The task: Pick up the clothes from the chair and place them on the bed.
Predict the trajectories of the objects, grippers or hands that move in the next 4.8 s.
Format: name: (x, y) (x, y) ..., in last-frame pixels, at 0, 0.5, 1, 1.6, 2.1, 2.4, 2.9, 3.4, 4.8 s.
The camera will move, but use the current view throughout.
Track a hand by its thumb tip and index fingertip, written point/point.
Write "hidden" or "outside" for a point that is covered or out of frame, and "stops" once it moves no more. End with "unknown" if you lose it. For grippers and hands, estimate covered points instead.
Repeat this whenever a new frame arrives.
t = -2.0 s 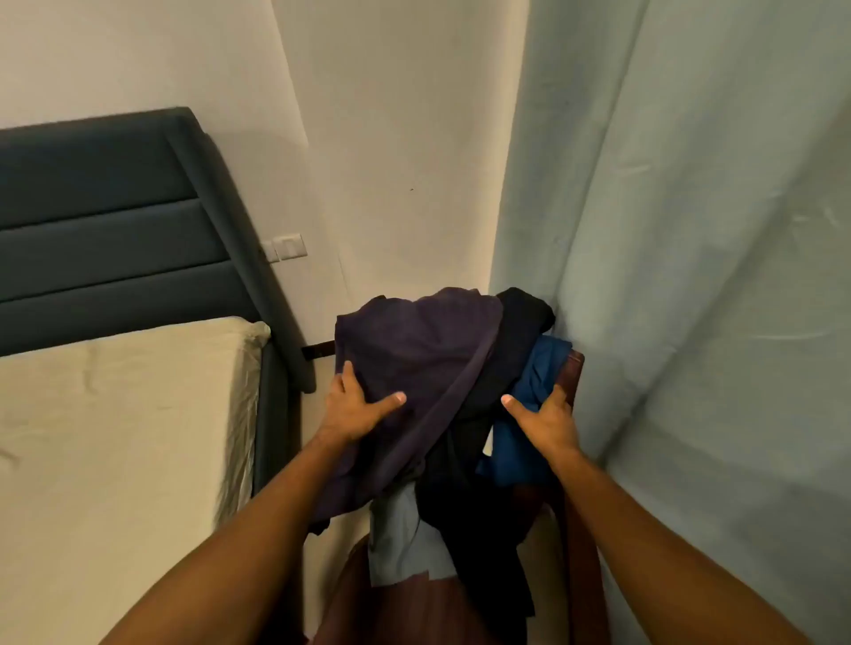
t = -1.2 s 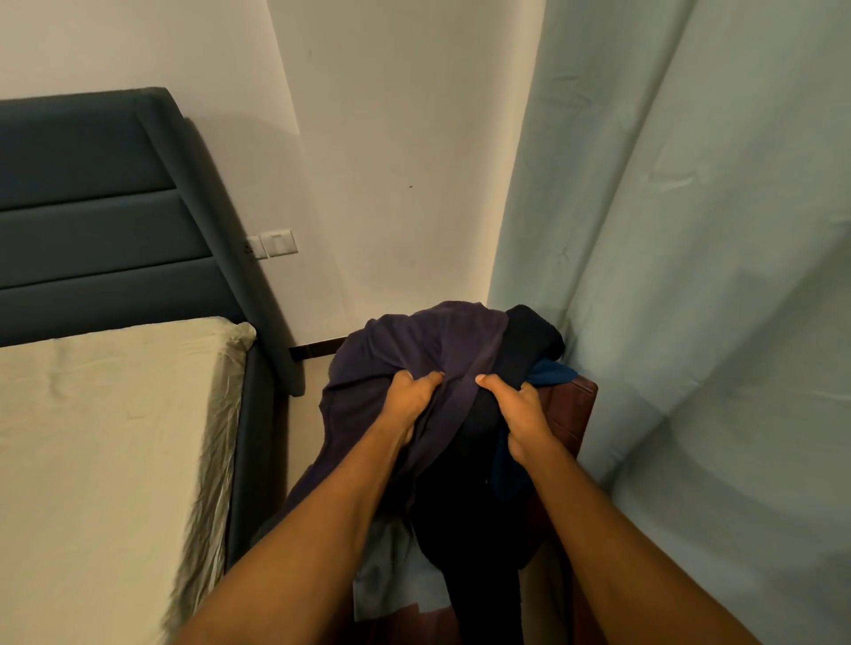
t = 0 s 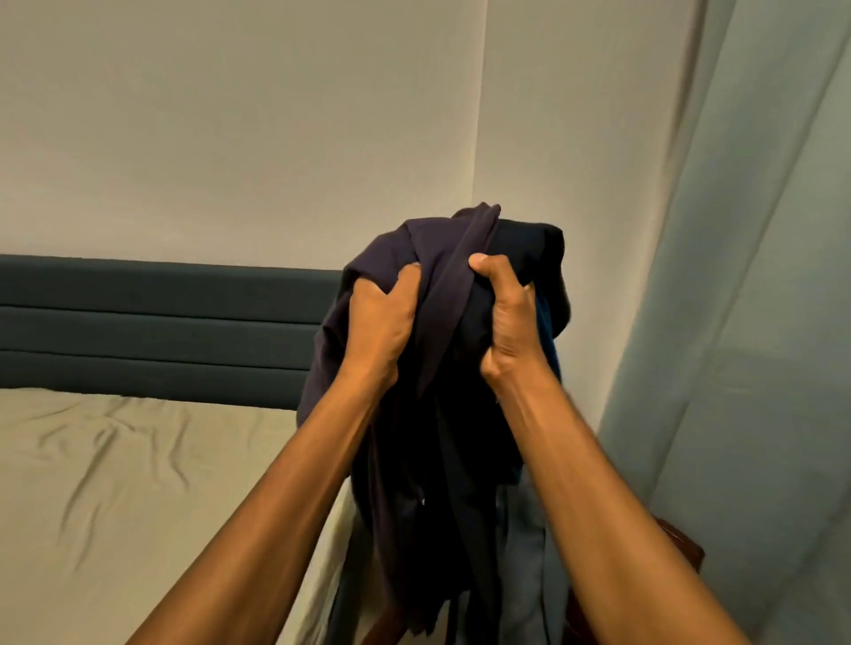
bundle of purple, navy and blue clothes: (439, 352) outside hidden hidden hidden hidden hidden hidden hidden
gray pants: (529, 572) (529, 572) (529, 572) (529, 572) (529, 572) (529, 572) (529, 572) (529, 572) (527, 520)
left hand: (417, 260)/(423, 275) outside unknown
right hand: (465, 264)/(465, 250) outside unknown

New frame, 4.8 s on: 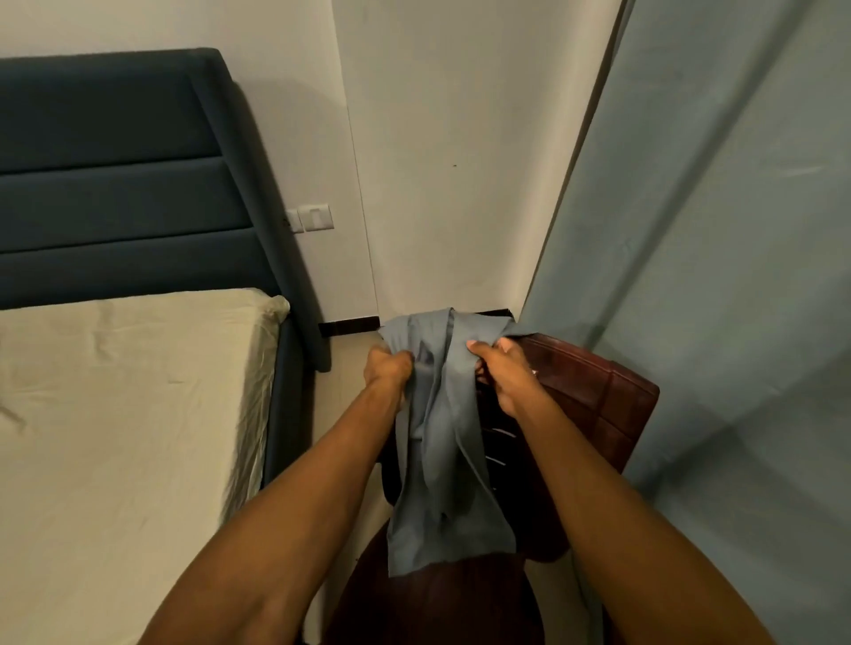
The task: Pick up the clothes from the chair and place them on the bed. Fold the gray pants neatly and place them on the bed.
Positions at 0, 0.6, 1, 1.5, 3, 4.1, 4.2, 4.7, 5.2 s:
gray pants: (445, 432) (185, 284) hidden hidden hidden outside outside outside outside
left hand: (411, 354)/(401, 351) (62, 127)/(74, 107) unknown
right hand: (467, 345)/(473, 349) (83, 91)/(89, 72) unknown

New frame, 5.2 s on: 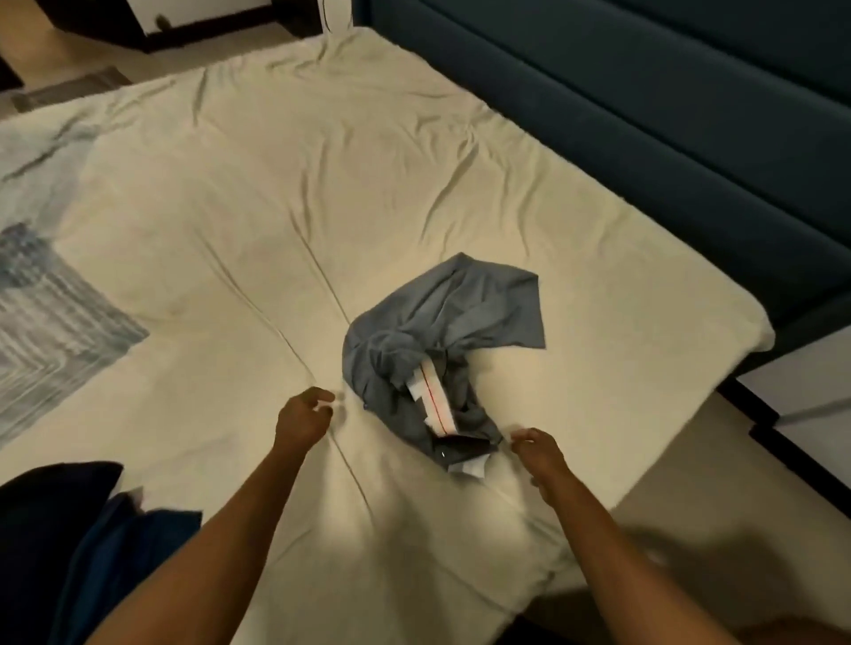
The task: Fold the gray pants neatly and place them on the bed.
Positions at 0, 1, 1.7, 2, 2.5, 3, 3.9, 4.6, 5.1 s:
gray pants: (425, 346) (436, 360) (409, 372) (421, 371) (439, 374) (570, 222) outside outside outside
left hand: (326, 412)/(332, 405) (385, 325)/(378, 311) (309, 337)/(333, 342) (318, 362)/(327, 360) (294, 384)/(299, 383) outside unknown
right hand: (509, 445)/(507, 442) (470, 361)/(480, 349) (491, 413)/(495, 411) (468, 407)/(478, 396) (563, 384)/(551, 365) outside unknown

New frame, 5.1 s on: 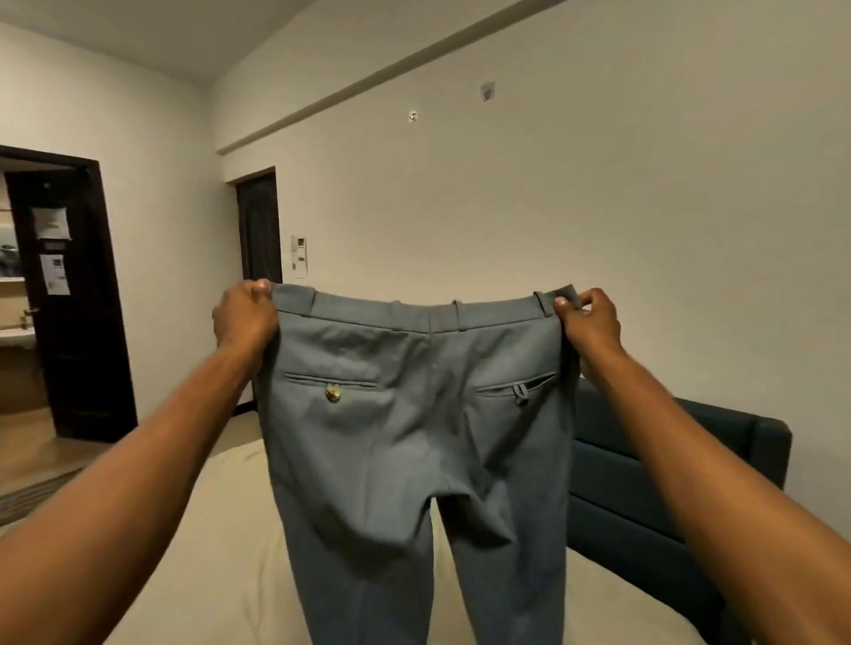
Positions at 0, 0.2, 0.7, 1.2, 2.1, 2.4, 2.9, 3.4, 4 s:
gray pants: (425, 465) (423, 461) (415, 564) (402, 409) outside outside stops
left hand: (256, 278)/(269, 301) (253, 254)/(264, 283) (323, 364)/(320, 382) (286, 269)/(295, 275) outside outside outside outside outside
right hand: (560, 297)/(571, 306) (574, 262)/(584, 275) (525, 361)/(518, 374) (513, 295)/(509, 287) outside outside outside outside outside

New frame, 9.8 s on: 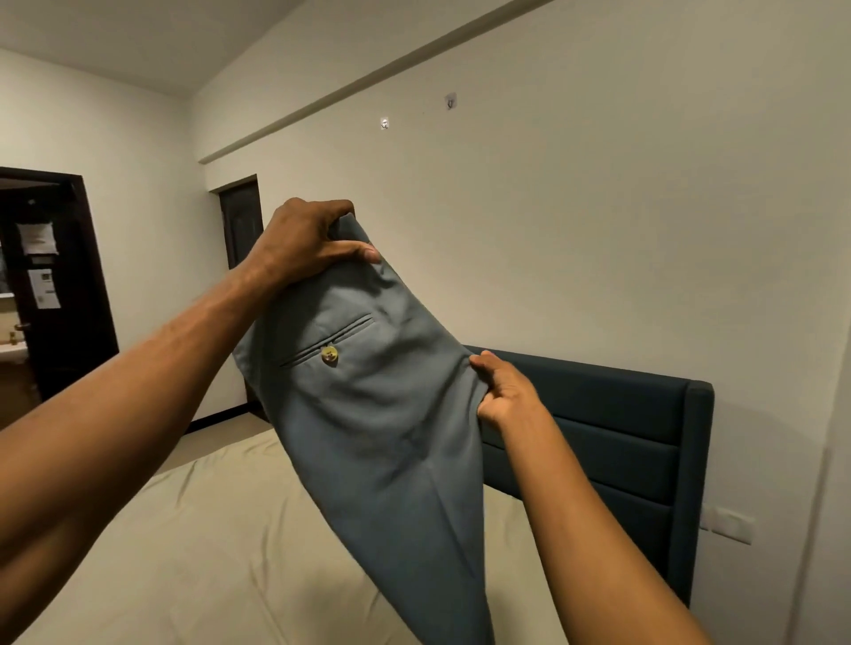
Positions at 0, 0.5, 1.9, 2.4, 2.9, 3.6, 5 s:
gray pants: (392, 432) (376, 434) (275, 418) (277, 399) (251, 431) (333, 491) outside
left hand: (380, 257)/(341, 241) (335, 249)/(302, 236) (299, 222)/(273, 177) (264, 218)/(231, 179) (259, 223)/(243, 212) (262, 391)/(260, 382) outside
right hand: (459, 364)/(469, 355) (460, 359)/(458, 364) (337, 467)/(354, 427) (343, 403)/(346, 398) (327, 516)/(323, 504) (424, 498)/(428, 501) outside

